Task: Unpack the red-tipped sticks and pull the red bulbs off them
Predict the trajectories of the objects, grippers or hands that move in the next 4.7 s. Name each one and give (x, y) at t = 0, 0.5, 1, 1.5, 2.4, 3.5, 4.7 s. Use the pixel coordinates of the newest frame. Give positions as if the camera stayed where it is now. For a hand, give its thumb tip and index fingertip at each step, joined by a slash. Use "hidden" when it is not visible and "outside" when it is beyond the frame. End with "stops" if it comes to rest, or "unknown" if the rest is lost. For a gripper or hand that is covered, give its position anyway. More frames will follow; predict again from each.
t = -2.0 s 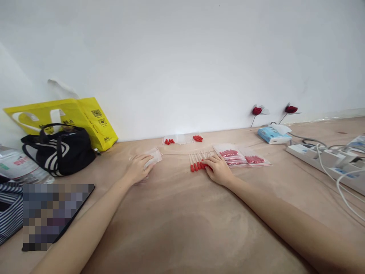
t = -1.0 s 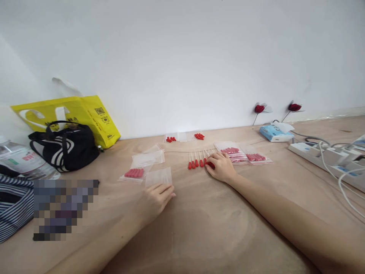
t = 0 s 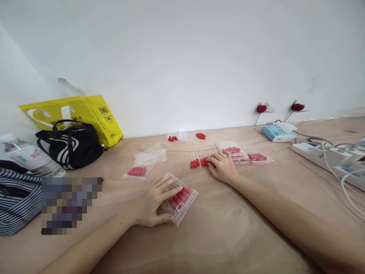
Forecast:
clear zip bag: (178, 198) (186, 192) (187, 188) (184, 194) (184, 193) (185, 186) (184, 182)
bunch of red-tipped sticks: (179, 199) (188, 193) (187, 188) (191, 193) (187, 191) (189, 184) (186, 180)
left hand: (174, 221)/(183, 189) (189, 205)/(190, 183) (191, 194)/(188, 179) (193, 186)/(199, 190) (190, 182)/(195, 187) (192, 176)/(193, 180) (183, 184)/(188, 173)
right hand: (210, 163)/(207, 163) (200, 191)/(197, 182) (200, 193)/(198, 192) (202, 202)/(196, 198) (199, 197)/(200, 196) (197, 176)/(200, 183) (194, 187)/(192, 178)

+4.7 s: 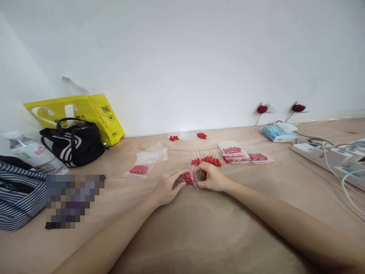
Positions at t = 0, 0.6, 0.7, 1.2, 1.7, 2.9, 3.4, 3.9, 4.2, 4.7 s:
bunch of red-tipped sticks: (188, 179) (197, 174) (199, 172) (208, 164) (208, 151) (200, 159) stops
red-tipped stick: hidden hidden hidden (186, 176) (186, 176) (186, 176) (186, 176) (189, 177) (190, 178) (222, 154)
left hand: (184, 183)/(189, 172) (184, 183)/(188, 173) (184, 183)/(188, 174) (181, 185)/(185, 173) (180, 186)/(184, 175) (205, 167)/(202, 154) (199, 164)/(200, 155) (183, 189)/(187, 176) stops
right hand: (195, 186)/(194, 177) (201, 179)/(199, 172) (201, 179)/(199, 170) (207, 164)/(210, 163) (209, 150)/(210, 150) (209, 161)/(206, 160) (209, 165)/(205, 163) (193, 181)/(192, 178) (195, 180)/(195, 182) (226, 160)/(224, 158)

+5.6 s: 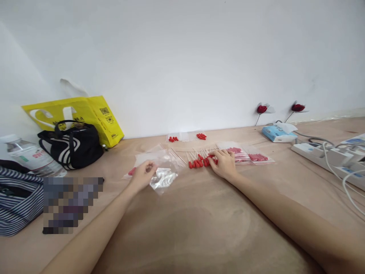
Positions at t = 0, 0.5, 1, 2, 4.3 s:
clear zip bag: (163, 178) (151, 158) stops
clear zip bag: (131, 173) (131, 173) (141, 175) (190, 185) (186, 190)
bunch of red-tipped sticks: (132, 173) (132, 173) (142, 174) (194, 185) (190, 189)
left hand: (158, 165)/(156, 168) (140, 158)/(136, 159) (138, 178)/(130, 174) (200, 192)/(198, 176) (187, 178)/(190, 186)
right hand: (211, 158)/(210, 157) (213, 158)/(215, 159) (212, 160)/(212, 160) (205, 185)/(201, 184) (199, 184)/(197, 185)

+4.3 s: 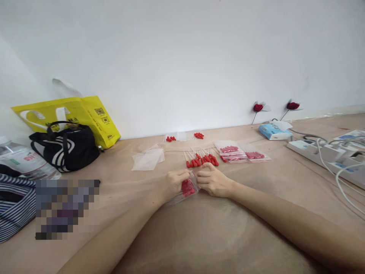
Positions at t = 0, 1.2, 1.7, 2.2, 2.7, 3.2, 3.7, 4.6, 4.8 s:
bunch of red-tipped sticks: (188, 188) (190, 187) (193, 188) (201, 178) (208, 166) (198, 152) (184, 161) stops
left hand: (185, 178)/(189, 185) (184, 195)/(187, 179) (184, 197)/(188, 180) (184, 195)/(187, 180) (181, 196)/(183, 179) (179, 171)/(180, 169) (182, 157)/(180, 156) stops
right hand: (197, 184)/(195, 184) (194, 194)/(192, 187) (197, 198)/(192, 184) (202, 186)/(200, 181) (213, 168)/(212, 163) (196, 155)/(197, 151) (181, 167)/(182, 162) (191, 185)/(194, 185) (191, 186)/(192, 184)

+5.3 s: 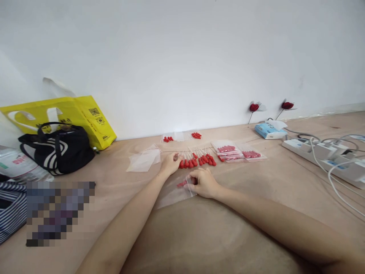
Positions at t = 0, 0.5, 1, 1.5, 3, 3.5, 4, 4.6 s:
clear zip bag: (176, 191) (182, 188) (181, 188) (181, 188) (148, 168) (134, 167) (131, 169) (131, 169)
red-tipped stick: (181, 185) (192, 175) (208, 153) (203, 156) hidden hidden hidden hidden
red-tipped stick: hidden hidden hidden hidden (168, 163) (168, 163) (166, 160) (178, 162)
left hand: (183, 156)/(181, 155) (178, 187)/(180, 171) (177, 176)/(178, 169) (184, 166)/(183, 158) (150, 157)/(149, 155) (162, 159)/(160, 153) (165, 163)/(162, 163) (180, 160)/(179, 163)
right hand: (186, 186)/(189, 187) (196, 173)/(198, 172) (208, 155)/(209, 153) (199, 157)/(201, 158) (210, 170)/(209, 170) (210, 170)/(210, 170) (222, 162)/(219, 157) (224, 155)/(222, 152)

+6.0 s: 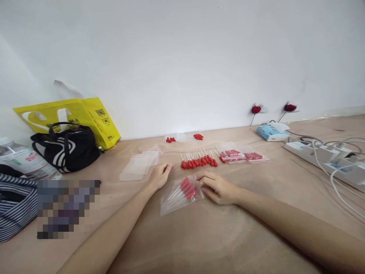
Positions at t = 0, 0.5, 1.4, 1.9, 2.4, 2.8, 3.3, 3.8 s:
left hand: (172, 165)/(174, 170) (175, 176)/(176, 179) (189, 200)/(189, 181) (189, 199)/(190, 182) (190, 196)/(193, 181) (195, 183)/(200, 185) (194, 184)/(197, 187) (193, 183)/(197, 187)
right hand: (206, 188)/(201, 188) (217, 154)/(220, 154) (196, 189)/(200, 191) (193, 197)/(194, 187) (197, 188)/(201, 173) stops

